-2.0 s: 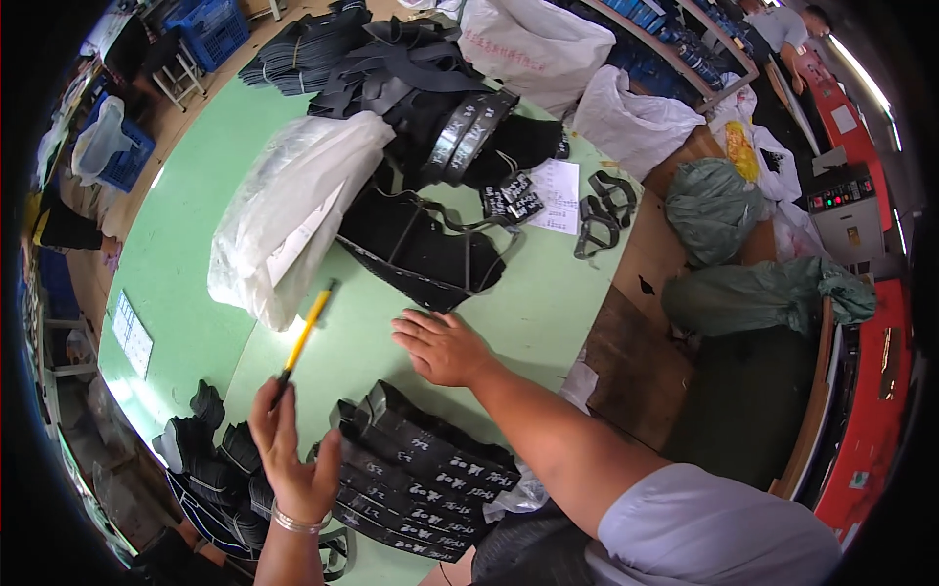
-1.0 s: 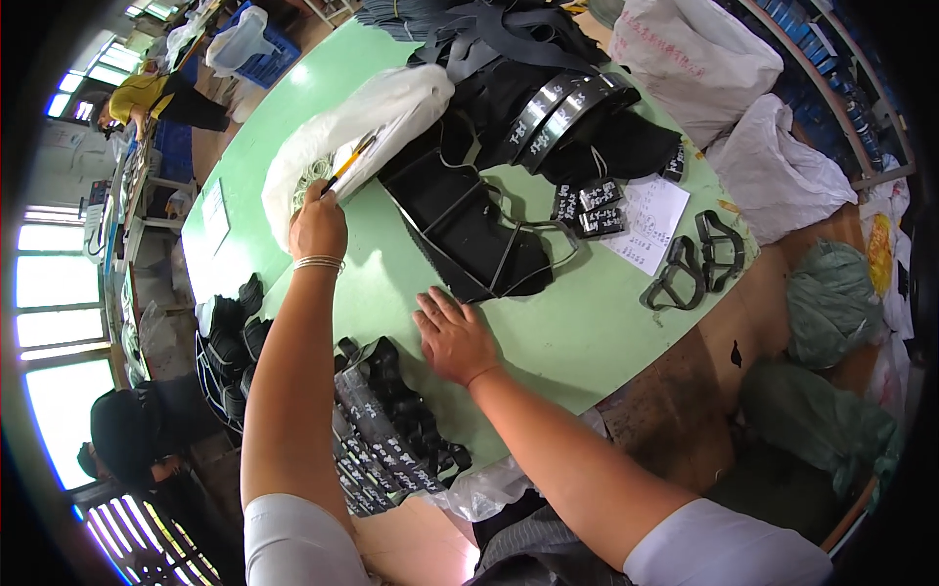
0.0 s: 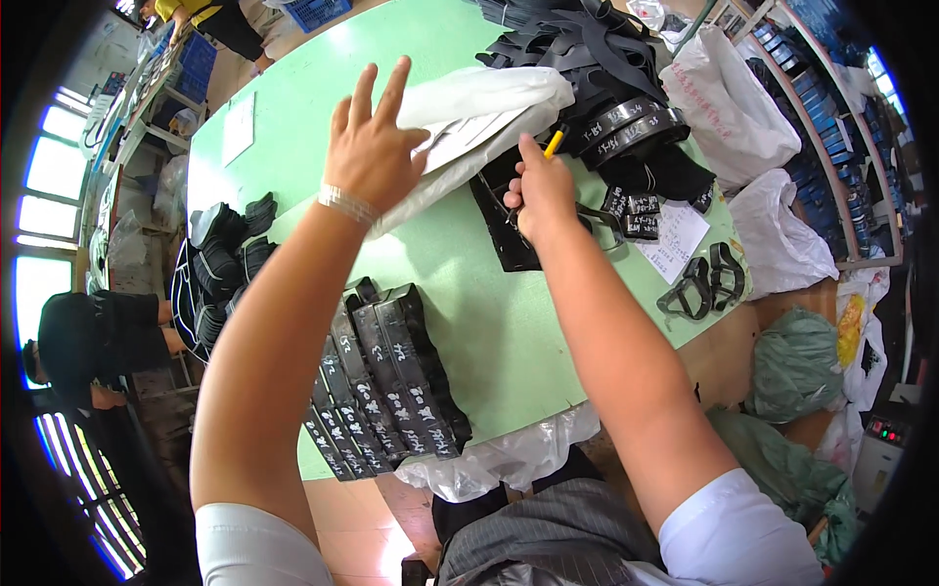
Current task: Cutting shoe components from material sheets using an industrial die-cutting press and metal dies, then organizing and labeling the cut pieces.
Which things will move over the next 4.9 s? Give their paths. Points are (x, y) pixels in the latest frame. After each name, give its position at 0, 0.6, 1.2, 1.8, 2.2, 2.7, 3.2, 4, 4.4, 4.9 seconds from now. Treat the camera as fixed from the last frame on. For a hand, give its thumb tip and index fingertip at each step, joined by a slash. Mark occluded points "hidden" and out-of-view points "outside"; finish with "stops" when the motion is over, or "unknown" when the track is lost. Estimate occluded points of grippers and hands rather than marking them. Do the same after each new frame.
yellow pen: (550, 149) (564, 141) (537, 156) (522, 128) (566, 125) (493, 97) (625, 188) (662, 324) (634, 370) (623, 437)
translucent white plastic bag of papers and rubber bands: (462, 132) (443, 132) (437, 144) (420, 122) (425, 150) stops
stack of red and blue label sheets: hidden hidden (458, 137) (431, 113) (453, 129) (435, 124) (515, 183) (578, 326) (574, 378) (580, 399)
white scrap of backing paper: hidden hidden hidden hidden hidden hidden (587, 94) (616, 256) (620, 320) (672, 357)
left hand: (416, 147)/(425, 135) (365, 120)/(357, 86) (404, 135)/(405, 123) (379, 114)/(377, 110) (411, 93)/(411, 84) (385, 123)/(377, 99) (408, 187)/(414, 140) (581, 295)/(579, 290) (564, 370)/(515, 330) (574, 425)/(587, 394)
right hand: (525, 138)/(522, 152) (542, 153)/(542, 160) (516, 167)/(520, 177) (501, 143)/(501, 149) (524, 137)/(555, 113) (515, 110)/(522, 105) (593, 187)/(598, 186) (647, 334)/(635, 326) (628, 380)/(623, 373) (646, 424)/(639, 411)

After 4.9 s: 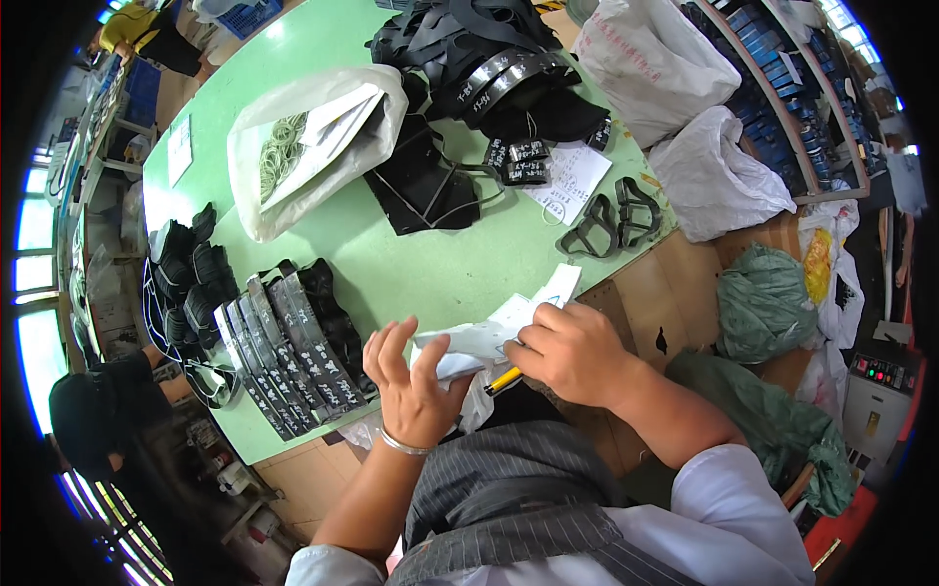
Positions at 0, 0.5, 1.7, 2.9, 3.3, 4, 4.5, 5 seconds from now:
yellow pen: (506, 378) (500, 387) (479, 426) (555, 412) (629, 405) (571, 461) (622, 477) hidden
stack of red and blue label sheets: (477, 344) (474, 343) (438, 268) stops
white scrap of backing paper: (550, 293) (551, 323) (401, 450) (538, 427) (603, 426) (575, 430) hidden hidden
left hand: (462, 369)/(442, 334) (421, 385)/(412, 388) (392, 441)/(399, 442) (522, 425)/(524, 421) (599, 405)/(603, 403) (545, 444)/(549, 440) (630, 464)/(637, 445) (715, 456)/(730, 446)
right hand: (530, 364)/(521, 351) (520, 363)/(501, 350) (460, 458)/(450, 404) (562, 422)/(553, 400) (616, 425)/(622, 405) (565, 473)/(574, 457) (611, 511)/(614, 457) (808, 478)/(809, 473)

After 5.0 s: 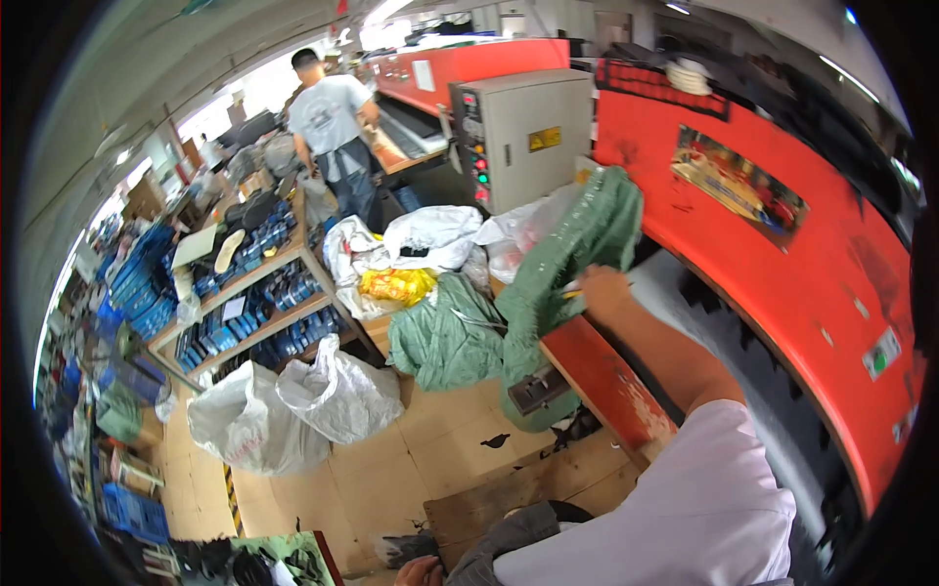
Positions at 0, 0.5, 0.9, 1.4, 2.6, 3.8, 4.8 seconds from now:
left hand: (433, 573)/(429, 557) (458, 570)/(453, 558) (460, 568)/(461, 565) outside outside outside outside
right hand: (584, 294)/(580, 290) (562, 260)/(562, 247) unknown

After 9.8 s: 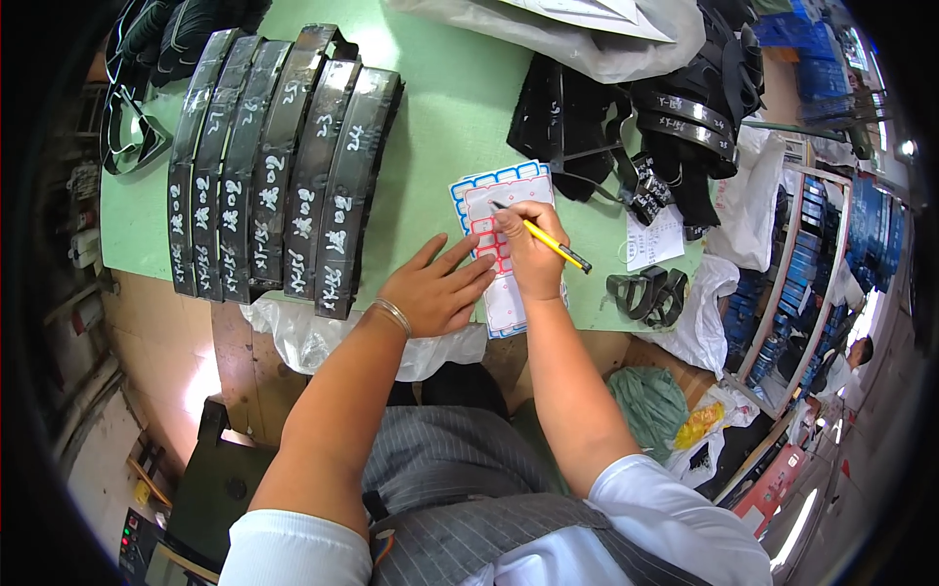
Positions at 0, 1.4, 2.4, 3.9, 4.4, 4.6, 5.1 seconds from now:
yellow pen: (541, 236) (527, 250) (528, 250) (558, 246) (548, 247) stops
right hand: (502, 209)/(511, 222) (491, 214)/(499, 234) (495, 214)/(501, 234) (523, 212)/(529, 233) (511, 212)/(521, 233) stops

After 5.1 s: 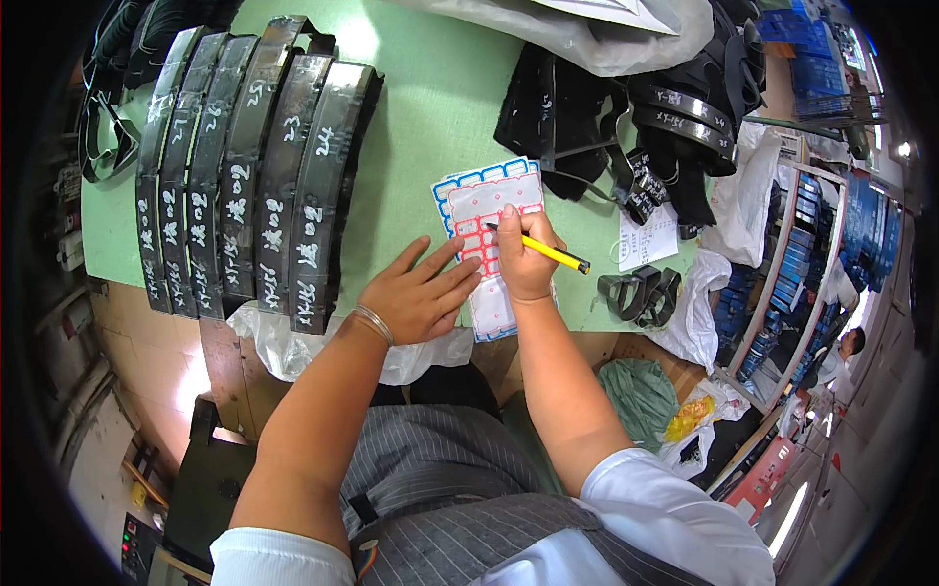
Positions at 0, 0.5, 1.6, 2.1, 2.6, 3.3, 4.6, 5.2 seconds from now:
yellow pen: (540, 248) (540, 246) (556, 244) (545, 243) (534, 245) (547, 258) (643, 272) (624, 237)
handwritten paper note: (648, 236) (648, 236) (648, 236) (648, 236) (648, 236) (648, 236) (624, 242) (619, 233)
right hand: (504, 211)/(511, 233) (503, 211)/(511, 233) (526, 203)/(528, 229) (508, 205)/(517, 227) (495, 207)/(508, 230) (515, 218)/(518, 224) (640, 255)/(667, 253) (624, 220)/(651, 213)

